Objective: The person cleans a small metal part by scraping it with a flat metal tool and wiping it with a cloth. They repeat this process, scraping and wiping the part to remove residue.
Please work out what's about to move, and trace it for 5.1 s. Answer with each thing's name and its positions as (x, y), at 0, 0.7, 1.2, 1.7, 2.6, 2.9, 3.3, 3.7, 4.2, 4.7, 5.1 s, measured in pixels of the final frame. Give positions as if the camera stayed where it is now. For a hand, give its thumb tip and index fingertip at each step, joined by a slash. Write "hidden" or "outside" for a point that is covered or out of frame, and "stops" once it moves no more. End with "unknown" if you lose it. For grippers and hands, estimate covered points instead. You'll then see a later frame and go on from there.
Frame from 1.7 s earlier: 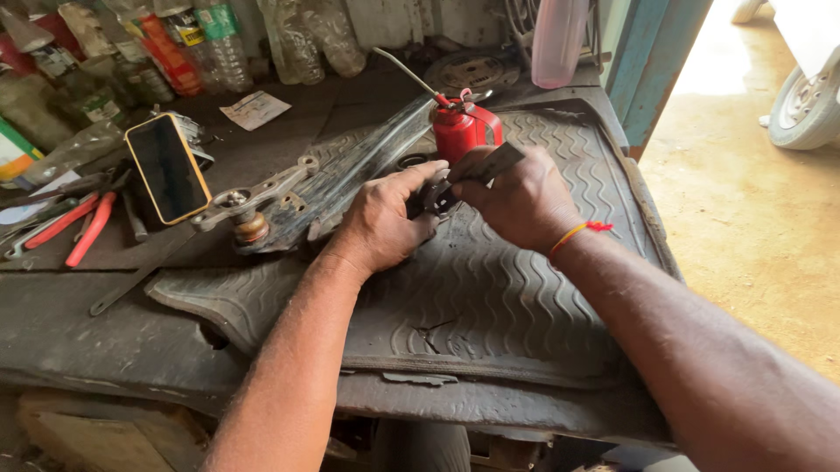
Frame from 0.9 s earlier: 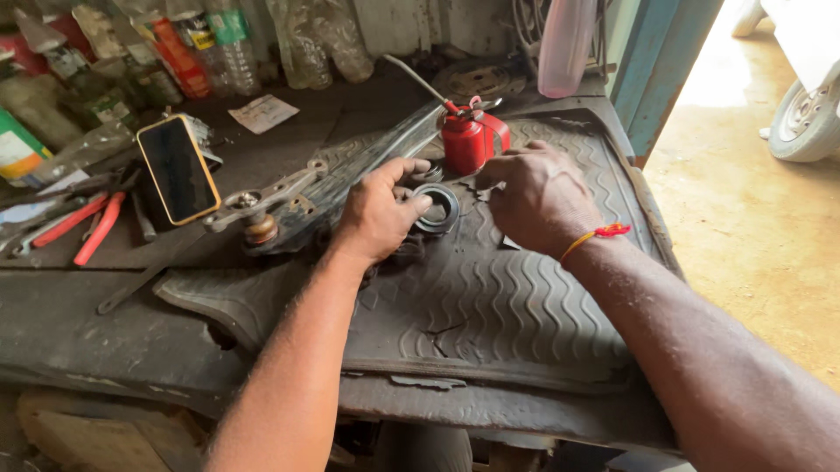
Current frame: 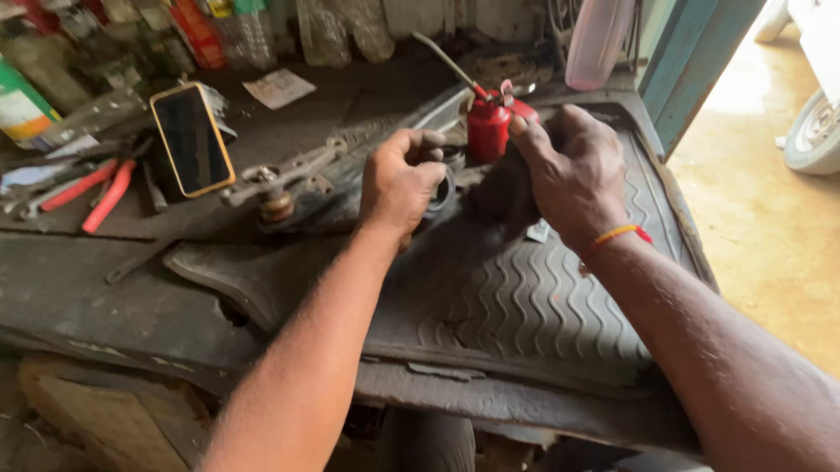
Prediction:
small round metal ring part: (438, 187) (450, 183) hidden hidden hidden (439, 163) (421, 169) (420, 157) (418, 141) (445, 137) (436, 146)
dark dirty cloth: (505, 190) (513, 166) (454, 170) (453, 155) (467, 183) (535, 138) (457, 180) (449, 176) (476, 142) (481, 148) (485, 144)
left hand: (439, 169)/(441, 144) (448, 168)/(459, 145) (417, 139)/(424, 108) (409, 114)/(445, 92) (437, 126)/(473, 121) (412, 116)/(455, 138) (419, 126)/(456, 149) (413, 124)/(441, 138) (381, 94)/(432, 123) (405, 103)/(449, 118) (420, 109)/(453, 128)
right hand: (518, 123)/(535, 140) (526, 128)/(538, 126) (461, 225)/(445, 174) (441, 202)/(447, 122) (486, 174)/(474, 161) (528, 135)/(541, 120) (472, 234)/(432, 190) (448, 240)/(422, 177) (476, 219)/(429, 169) (462, 232)/(436, 159) (454, 239)/(432, 170)

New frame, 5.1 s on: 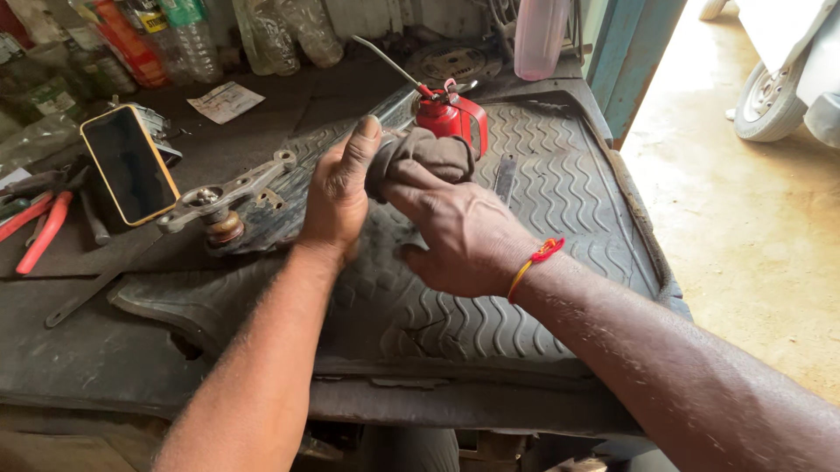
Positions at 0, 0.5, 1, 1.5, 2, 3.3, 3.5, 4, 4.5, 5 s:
small round metal ring part: (385, 161) (377, 173) (384, 140) (375, 155) (390, 143) (384, 147) (352, 122) (407, 169) (409, 156) (410, 143)
dark dirty cloth: (420, 160) (429, 163) (417, 161) (422, 157) (409, 171) (403, 174) (417, 190) (435, 189) (432, 200) (430, 202)
left hand: (360, 127)/(401, 141) (370, 121)/(397, 140) (352, 118)/(402, 123) (360, 123)/(398, 127) (358, 138)/(406, 135) (360, 133)/(390, 142) (351, 126)/(349, 96) (435, 230)/(410, 103) (435, 221)/(420, 117) (400, 163)/(419, 141)
right hand: (409, 253)/(378, 187) (424, 250)/(383, 189) (382, 237)/(375, 169) (429, 231)/(394, 190) (391, 220)/(379, 158) (400, 209)/(372, 182) (442, 145)/(432, 143) (433, 186)/(430, 174) (413, 186)/(408, 141) (426, 155)/(417, 110)

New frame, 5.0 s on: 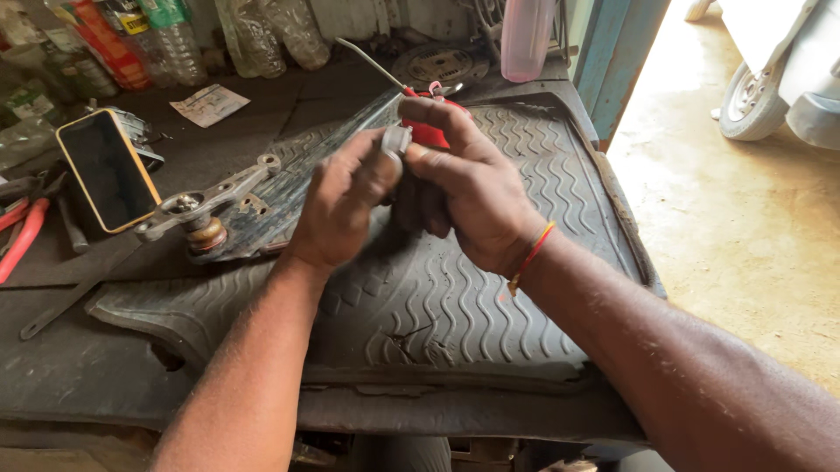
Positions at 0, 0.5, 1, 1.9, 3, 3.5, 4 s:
small round metal ring part: (395, 142) (397, 139) (398, 137) (300, 113) (417, 206) (417, 205) (429, 222)
flat metal scraper blade: (489, 183) (489, 183) (489, 183) (489, 183) (487, 233) (482, 203) (476, 165)
dark dirty cloth: (415, 203) (409, 197) (411, 206) (356, 233) (362, 287) stops
left hand: (385, 163)/(405, 140) (370, 137)/(392, 169) (372, 151)/(403, 125) (239, 98)/(299, 88) (430, 253)/(437, 154) (432, 241)/(423, 140) (446, 262)/(430, 152)
right hand: (411, 155)/(401, 108) (407, 186)/(400, 110) (410, 161)/(411, 93) (379, 224)/(357, 175) (476, 212)/(491, 170) (475, 209)/(500, 191) (478, 153)/(486, 116)

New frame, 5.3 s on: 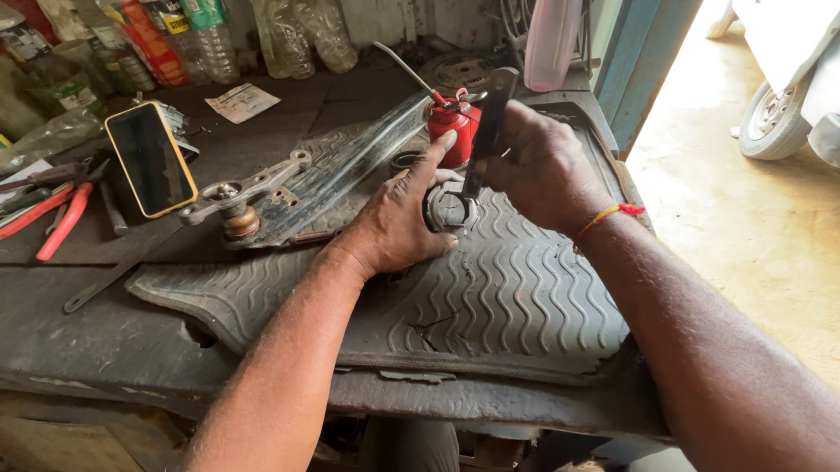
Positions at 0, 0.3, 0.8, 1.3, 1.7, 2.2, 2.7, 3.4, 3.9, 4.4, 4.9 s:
flat metal scraper blade: (488, 131) (491, 133) (491, 134) (515, 115) (505, 138) (506, 148) (501, 151) (485, 138) (477, 142) (487, 137) (475, 136)
left hand: (451, 247)/(444, 129) (449, 246)/(449, 137) (449, 247)/(451, 142) (466, 240)/(440, 142) (445, 242)/(442, 184) (461, 246)/(441, 187) (460, 247)/(436, 189) (464, 241)/(434, 178) (467, 248)/(440, 177) (456, 247)/(447, 188) (465, 236)/(441, 175)
right hand: (477, 168)/(466, 123) (480, 170)/(467, 125) (477, 176)/(469, 136) (496, 144)/(499, 119) (488, 172)/(496, 134) (481, 176)/(495, 143) (484, 179)/(490, 144) (471, 181)/(473, 135) (462, 185)/(469, 144) (475, 186)/(476, 141) (454, 183)/(453, 156)

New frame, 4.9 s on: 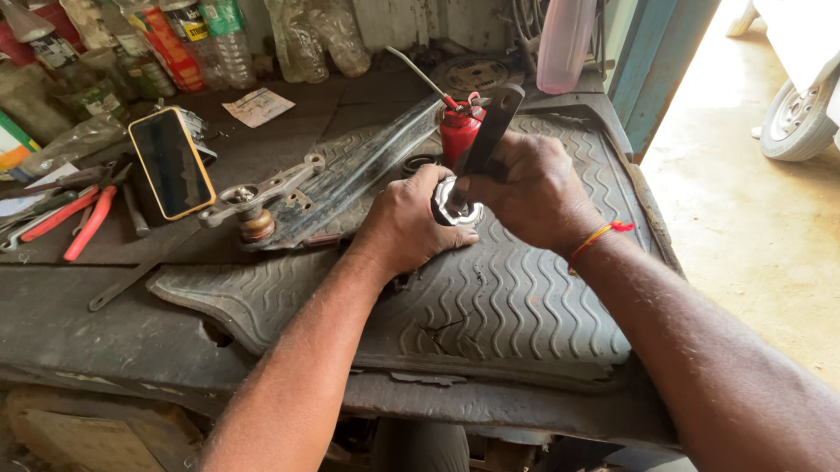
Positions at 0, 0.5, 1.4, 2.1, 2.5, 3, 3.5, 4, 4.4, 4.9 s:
small round metal ring part: (457, 202) (455, 203) (465, 205) (465, 205) (468, 208) (465, 211) (465, 216) stops
flat metal scraper blade: (484, 142) (478, 146) (491, 143) (495, 138) (499, 134) (509, 138) (504, 136) (479, 154) (479, 154) (484, 162)
left hand: (475, 240)/(451, 180) (478, 237)/(431, 188) (481, 239)/(453, 180) (479, 242)/(457, 180) (477, 242)/(467, 171) (471, 250)/(468, 180) (467, 254)/(474, 187) (467, 254)/(471, 209) (463, 253)/(470, 207) (463, 256)/(476, 202)
right hand: (464, 188)/(462, 161) (458, 189)/(459, 165) (471, 178)/(473, 159) (475, 178)/(473, 156) (478, 176)/(476, 149) (488, 172)/(487, 160) (490, 168)/(483, 150) (475, 188)/(468, 171) (473, 184)/(465, 166) (474, 187)/(471, 172)

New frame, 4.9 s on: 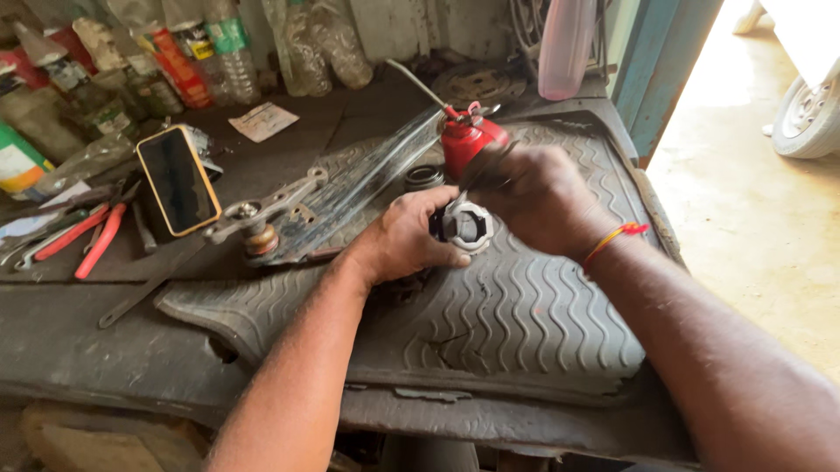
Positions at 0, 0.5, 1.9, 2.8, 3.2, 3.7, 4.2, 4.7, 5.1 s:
flat metal scraper blade: (483, 170) (509, 153) (528, 161) (517, 171) (535, 151) (533, 150) (538, 146) (527, 148) (514, 151)
left hand: (465, 265)/(477, 210) (464, 259)/(473, 201) (459, 262)/(468, 202) (466, 258)/(468, 207) (466, 259)/(468, 203) (479, 253)/(458, 200) (472, 250)/(458, 192) (476, 253)/(450, 196) (478, 251)/(451, 195)
right hand: (474, 196)/(470, 181) (482, 188)/(486, 169) (493, 190)/(505, 178) (479, 197)/(473, 183) (499, 179)/(494, 173) (499, 186)/(497, 184) (501, 178)/(499, 175) (492, 183)/(491, 180) (487, 182)/(494, 179)

